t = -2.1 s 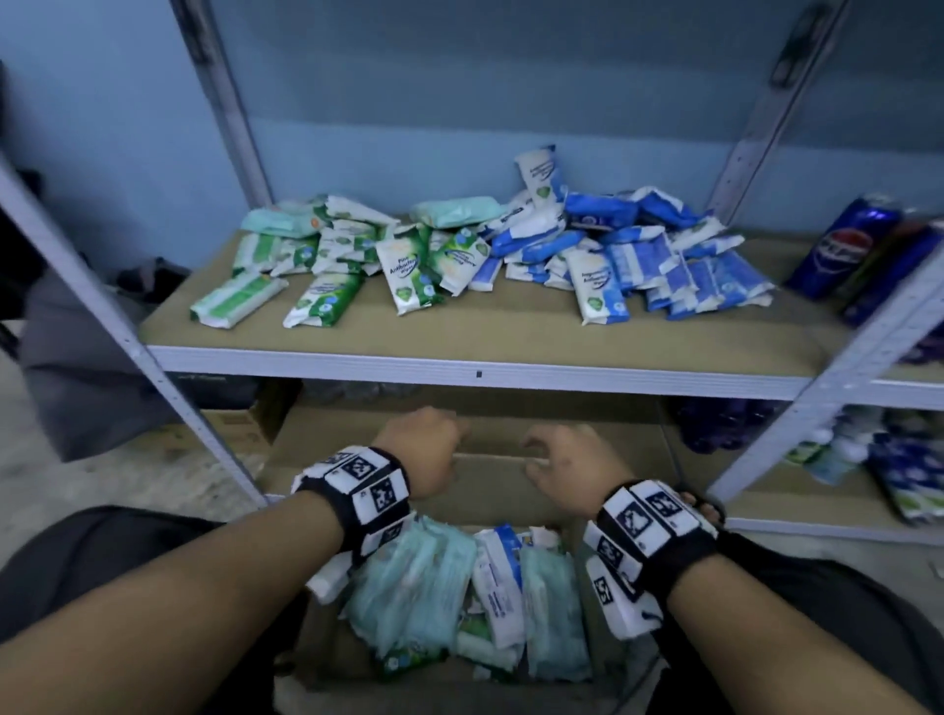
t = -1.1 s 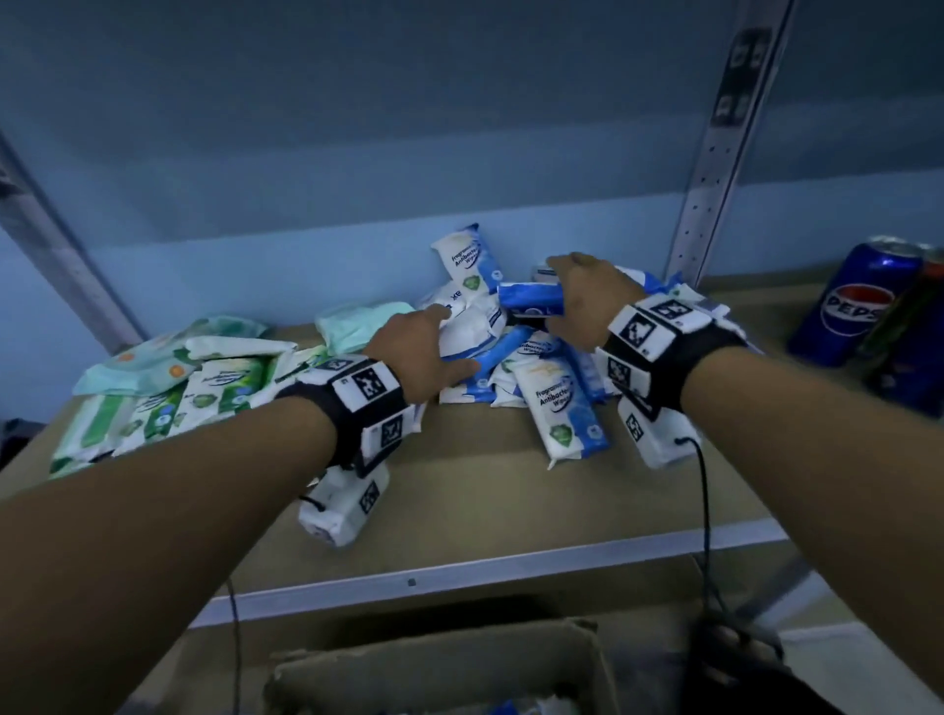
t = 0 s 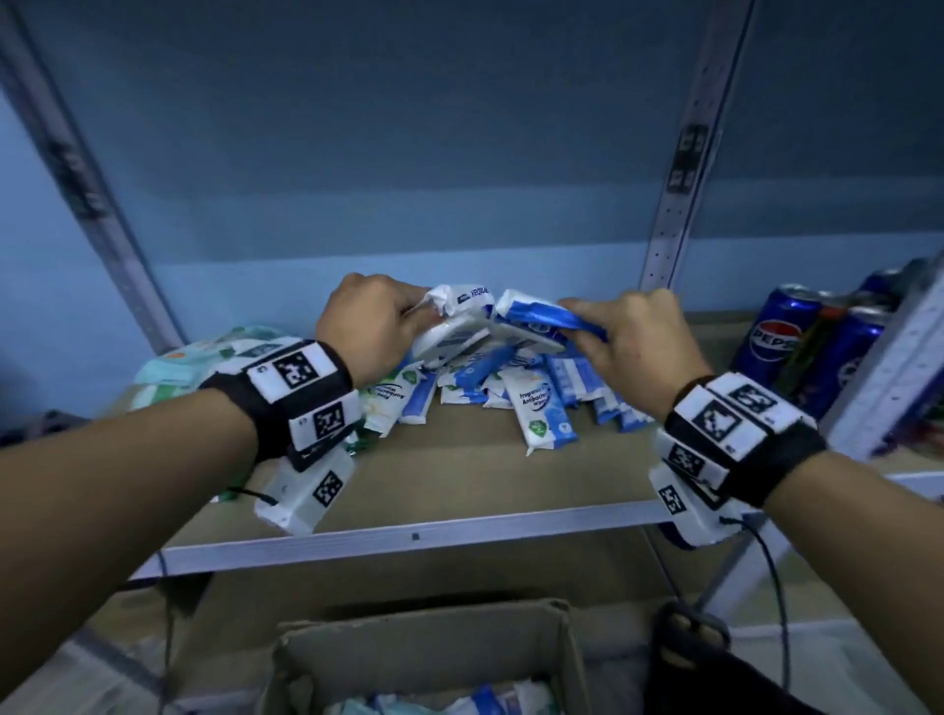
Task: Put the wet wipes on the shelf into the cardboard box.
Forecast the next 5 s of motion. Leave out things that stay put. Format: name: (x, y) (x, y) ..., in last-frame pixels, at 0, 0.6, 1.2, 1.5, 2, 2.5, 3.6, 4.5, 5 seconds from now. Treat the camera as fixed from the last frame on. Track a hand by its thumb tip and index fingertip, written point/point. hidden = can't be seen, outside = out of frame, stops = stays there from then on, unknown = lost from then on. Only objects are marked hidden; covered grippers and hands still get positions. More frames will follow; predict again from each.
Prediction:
large white and blue wipes pack: (453, 327) (414, 455) (414, 444) (411, 456) (386, 590) outside outside outside hidden
large white and blue wipes pack: (546, 317) (511, 466) (506, 447) (508, 449) (517, 527) (490, 707) (503, 695) stops
left hand: (438, 307)/(407, 336) (399, 529)/(415, 465) (437, 490)/(381, 460) (422, 509)/(365, 460) (380, 666)/(350, 564) outside outside outside/(393, 676) (356, 503)/(363, 478)
right hand: (583, 326)/(564, 309) (559, 495)/(532, 467) (476, 506)/(533, 444) (491, 504)/(537, 442) (527, 622)/(550, 516) outside/(523, 682) outside/(501, 687) (475, 668)/(473, 630) (515, 470)/(517, 431)

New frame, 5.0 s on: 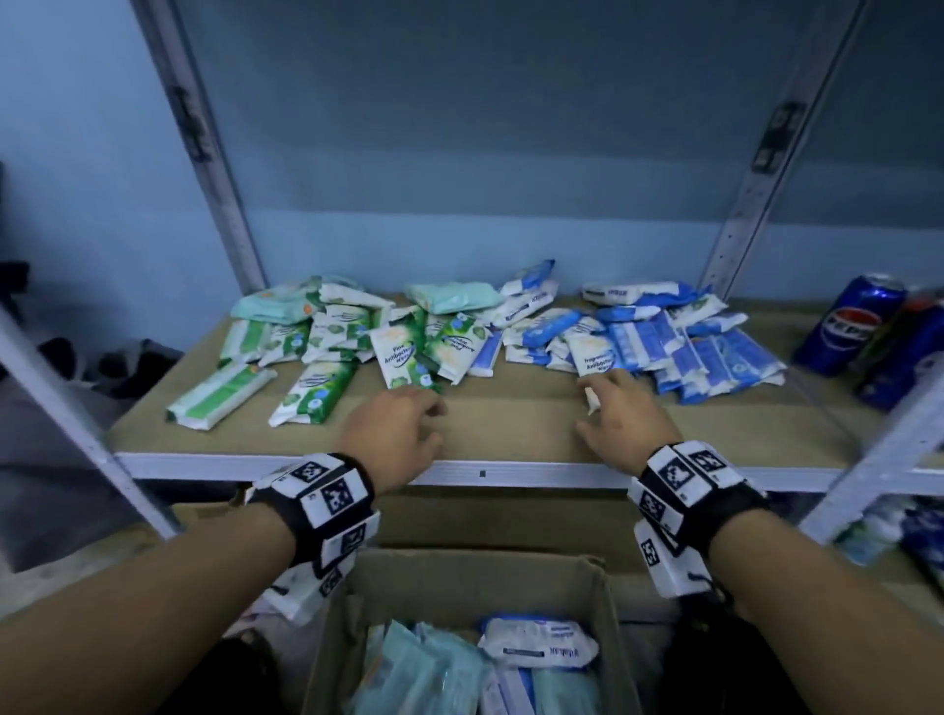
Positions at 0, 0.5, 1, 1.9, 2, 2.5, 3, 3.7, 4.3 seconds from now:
small green and white wipes packs: (428, 352) (456, 341) (433, 343) (396, 394) (389, 389) (394, 390) (389, 384) (385, 385) (393, 390)
small blue and white wipes packs: (593, 355) (589, 358) (588, 359) (581, 394) (574, 389) (526, 303) (524, 334) (521, 383) (514, 384)
left hand: (437, 434)/(443, 415) (483, 367)/(443, 332) (456, 360)/(408, 334) (393, 420)/(361, 384) (394, 415)/(353, 386) (390, 413)/(358, 381) (407, 405)/(362, 372) (394, 408)/(358, 386) (400, 417)/(369, 376)
right hand: (581, 424)/(583, 389) (586, 397)/(587, 369) (580, 398)/(586, 370) (580, 425)/(573, 400) (577, 417)/(569, 396) (526, 317)/(530, 304) (508, 332)/(540, 302) (522, 411)/(521, 375) (505, 409)/(523, 384)

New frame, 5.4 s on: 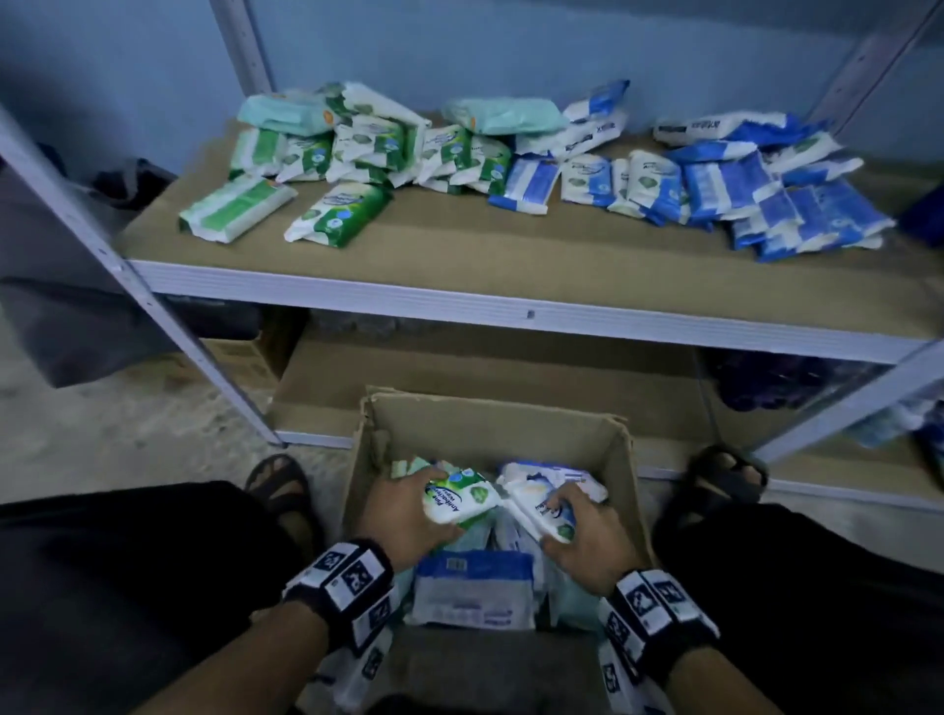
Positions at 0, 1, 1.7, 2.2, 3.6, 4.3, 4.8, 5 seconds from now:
small green and white wipes packs: (459, 495) (437, 581) stops
small blue and white wipes packs: (537, 503) (505, 533) stops
small green and white wipes pack: (338, 212) (338, 212) (338, 212) (338, 212) (311, 193) (243, 186) (247, 188) (251, 188)
green striped wipes pack: (236, 208) (236, 208) (236, 208) (236, 208) (200, 214) (278, 208) hidden hidden
small blue wipes pack with white stripe: (525, 184) (525, 184) (525, 184) (525, 184) (521, 220) (481, 152) (432, 132) (430, 136)
left hand: (462, 535)/(449, 481) (483, 522)/(470, 487) (472, 518)/(467, 488) (403, 395)/(405, 364) (309, 212)/(274, 150) (248, 210)/(209, 182) (255, 219)/(212, 186) (253, 219)/(215, 187)
right hand: (543, 542)/(552, 516) (515, 571)/(516, 543) (527, 539)/(519, 513) (509, 411)/(492, 379) (495, 232)/(515, 231) (466, 161)/(481, 128) (416, 141)/(439, 127) (412, 152)/(432, 121)

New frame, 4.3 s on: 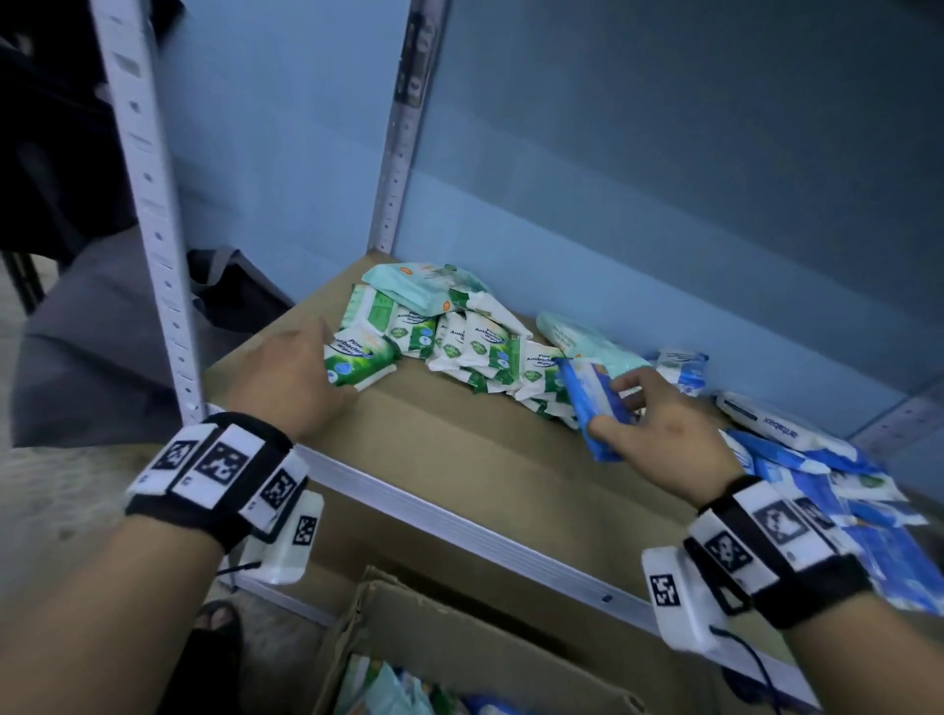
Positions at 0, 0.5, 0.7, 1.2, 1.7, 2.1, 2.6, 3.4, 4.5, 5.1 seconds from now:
small green and white wipes pack: (356, 357) (354, 355) (357, 355) (356, 355) (373, 378) (373, 375) (382, 400) outside (417, 698) (427, 713)
green striped wipes pack: (372, 374) hidden hidden hidden (386, 402) (391, 397) hidden hidden hidden hidden
small blue wipes pack with white stripe: (594, 404) (536, 348) (532, 350) (552, 372) (576, 467) (569, 464) (559, 463) outside outside outside
left hand: (354, 388)/(327, 348) (355, 393)/(327, 350) (352, 392)/(329, 351) (355, 393)/(329, 351) (362, 417)/(338, 367) (378, 412)/(343, 364) (381, 443)/(354, 385) outside/(483, 687) outside outside/(392, 713)
right hand: (592, 425)/(611, 395) (529, 363)/(550, 353) (520, 368)/(544, 345) (548, 400)/(564, 364) (564, 492)/(586, 451) (551, 475)/(584, 464) (552, 489)/(580, 452) outside outside outside

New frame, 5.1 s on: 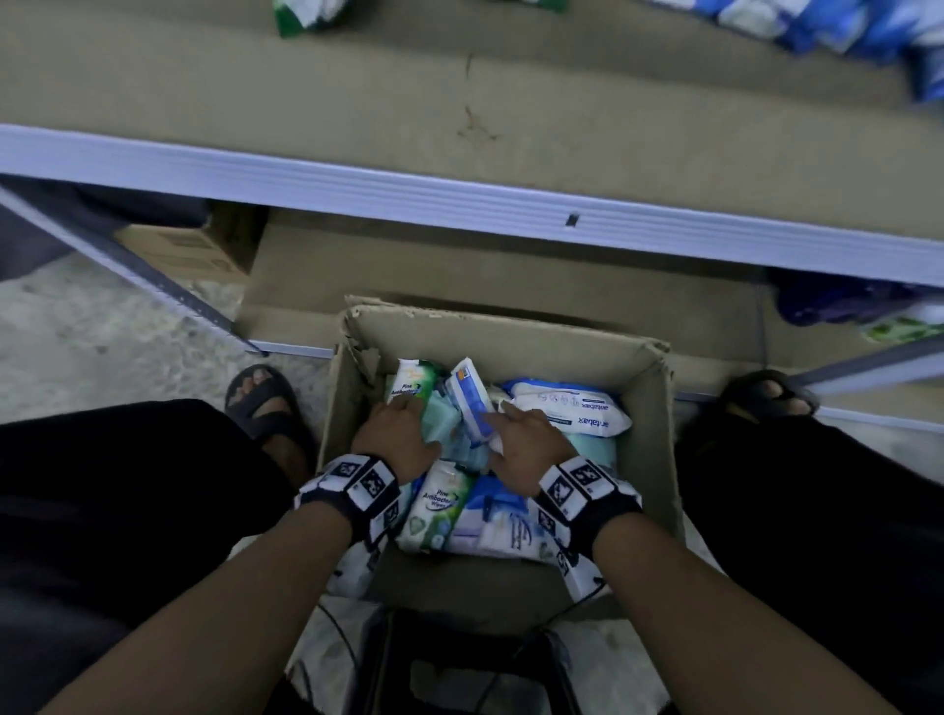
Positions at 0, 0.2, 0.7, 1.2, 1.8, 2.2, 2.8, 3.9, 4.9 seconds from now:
small blue and white wipes packs: outside outside outside outside outside (791, 10) (561, 95) (535, 70) (532, 65)
pair of small blue wipes packs: outside outside outside outside outside outside (757, 119) (813, 66) (752, 92)
left hand: (439, 442)/(419, 404) (458, 435)/(445, 404) (612, 342)/(622, 298) (785, 88)/(798, 65) (796, 24)/outside (773, 37)/outside (505, 190)/(547, 100) (567, 124)/(516, 53) (576, 113)/outside
right hand: (491, 451)/(486, 411) (517, 455)/(513, 421) (731, 336)/(720, 282) outside outside outside (764, 191)/(761, 148) (927, 87)/(915, 26) (692, 167)/(716, 96)

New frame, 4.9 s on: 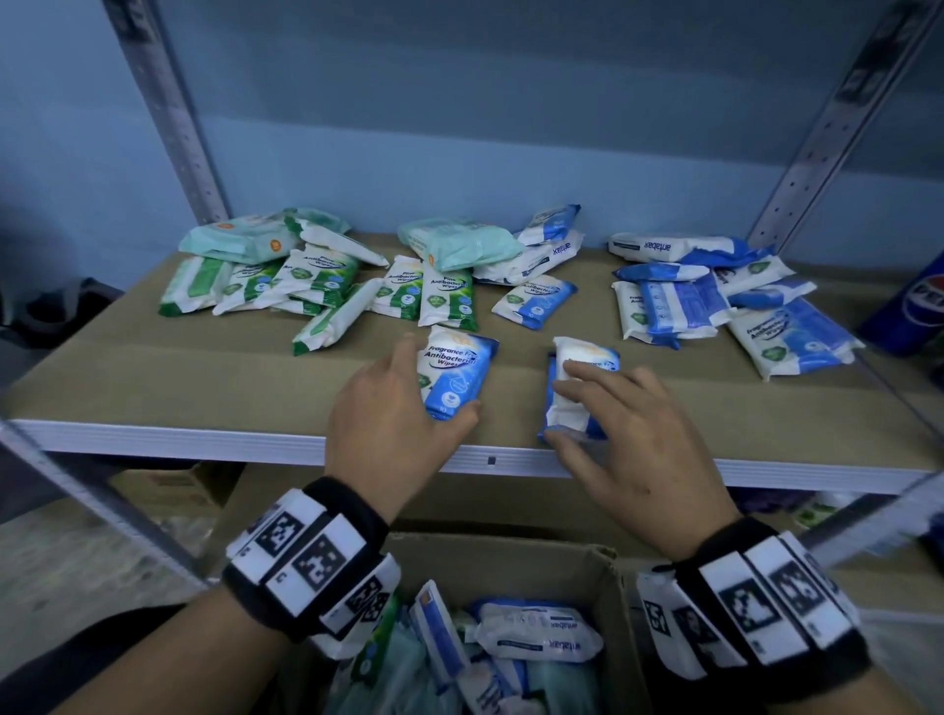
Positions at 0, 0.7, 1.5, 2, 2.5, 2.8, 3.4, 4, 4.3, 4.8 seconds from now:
small blue and white wipes packs: (453, 372) (453, 372) (433, 458) (439, 656) (449, 706) (422, 705) (420, 710) (420, 710) (420, 710) hidden
pair of small blue wipes packs: (581, 386) (564, 382) (568, 459) (543, 650) (537, 711) (529, 692) (539, 690) (560, 690) (571, 690) (571, 690)
left hand: (478, 403)/(424, 343) (468, 411)/(417, 356) (431, 514)/(394, 447) (430, 708)/(413, 632) outside/(416, 690) outside/(396, 654) (412, 712)/(389, 642) (462, 698)/(424, 628) (512, 596)/(501, 537) (650, 425)/(647, 389)
right hand: (554, 431)/(559, 391) (549, 416)/(579, 383) (579, 523)/(585, 479) (552, 702)/(553, 628) outside/(552, 680) outside/(546, 671) outside/(551, 679) (531, 667)/(537, 619) (595, 566)/(589, 523) (793, 397)/(793, 356)

